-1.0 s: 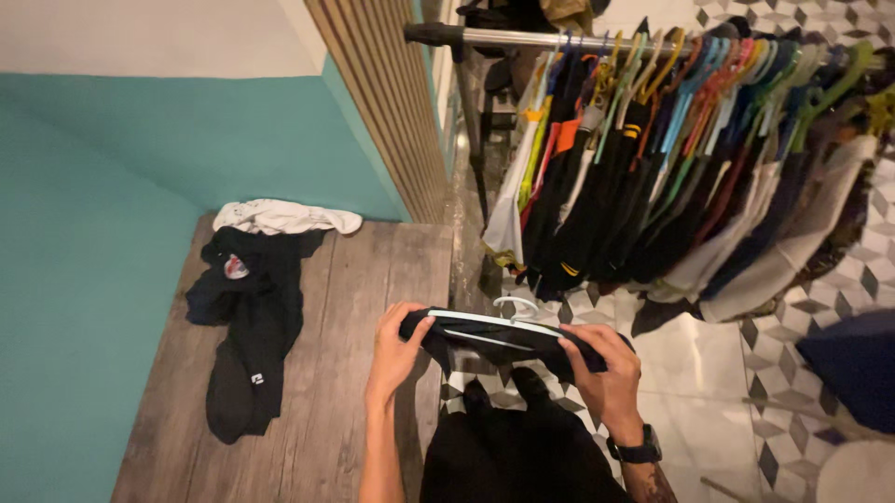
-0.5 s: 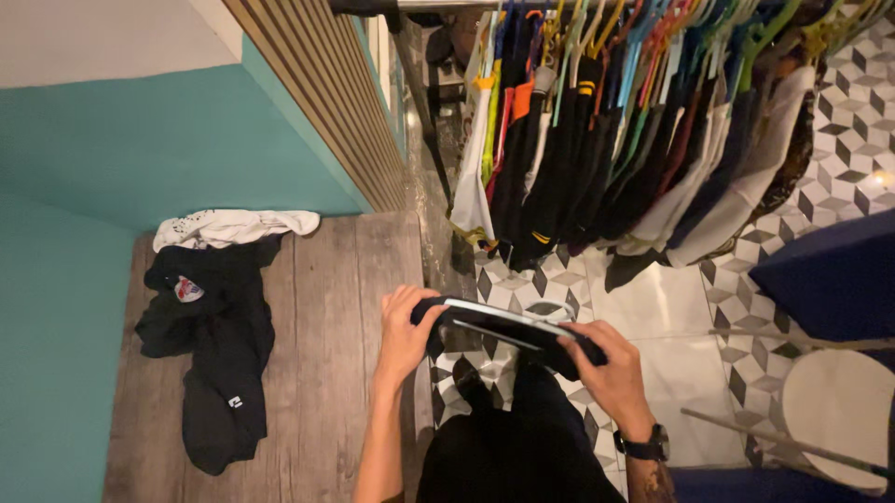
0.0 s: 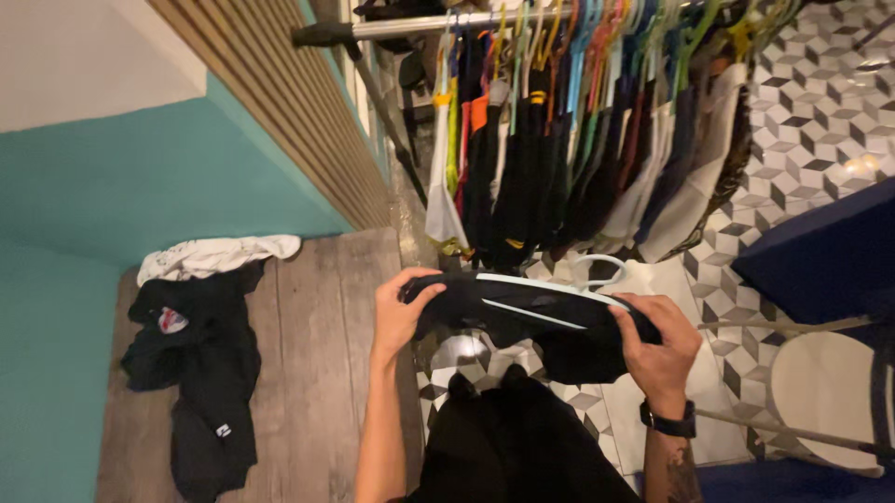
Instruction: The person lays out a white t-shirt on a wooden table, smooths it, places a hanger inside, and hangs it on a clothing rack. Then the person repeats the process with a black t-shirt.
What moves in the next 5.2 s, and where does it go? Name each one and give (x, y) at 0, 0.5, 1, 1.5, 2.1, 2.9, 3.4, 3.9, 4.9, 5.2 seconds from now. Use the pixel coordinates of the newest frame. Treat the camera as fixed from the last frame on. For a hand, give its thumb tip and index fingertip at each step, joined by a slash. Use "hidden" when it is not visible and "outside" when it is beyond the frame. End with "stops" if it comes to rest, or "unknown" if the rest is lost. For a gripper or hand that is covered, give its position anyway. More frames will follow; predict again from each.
black t-shirt: (529, 321) (605, 285) (643, 298) (678, 321) (572, 304) (606, 298) (611, 293) (577, 303) (479, 234) (453, 198)
pale blue plastic hanger: (548, 289) (674, 263) (650, 283) (651, 284) (546, 260) (595, 274) (639, 272) (565, 274) (445, 180) (425, 153)
left hand: (441, 287)/(437, 276) (434, 292)/(427, 293) (506, 267)/(478, 222) (606, 259)/(593, 248) (499, 247)/(487, 249) (530, 271)/(518, 258) (453, 277)/(442, 260) (505, 260)/(494, 244) (410, 129)/(418, 105) (396, 99)/(404, 79)
right hand: (616, 304)/(625, 296) (759, 304)/(771, 300) (734, 324)/(754, 316) (734, 320)/(747, 306) (695, 342)/(704, 323) (683, 302)/(689, 293) (726, 310)/(738, 297) (640, 313)/(648, 300) (507, 271)/(488, 240) (476, 235)/(458, 208)

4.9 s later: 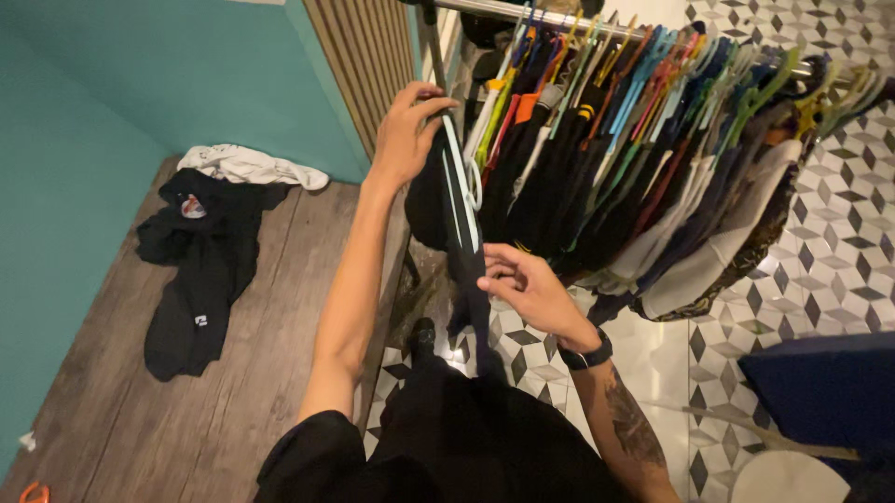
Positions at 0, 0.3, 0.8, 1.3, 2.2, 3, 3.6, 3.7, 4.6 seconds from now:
black t-shirt: (456, 238) (445, 197) (418, 122) (411, 76) (427, 31) (452, 27) (492, 22) stops
pale blue plastic hanger: (461, 182) (452, 151) (444, 104) (460, 68) (475, 44) (473, 32) stops
left hand: (436, 123)/(450, 103) (434, 92)/(447, 75) (432, 45)/(446, 28) (436, 48)/(436, 23) (434, 79)/(434, 55) (469, 79)/(451, 48) outside outside outside
right hand: (481, 282)/(475, 249) (463, 240)/(457, 210) (430, 161)/(433, 140) (429, 108)/(437, 97) (444, 69)/(454, 58) (664, 62)/(691, 41) (658, 17)/outside (657, 17)/outside (672, 22)/outside

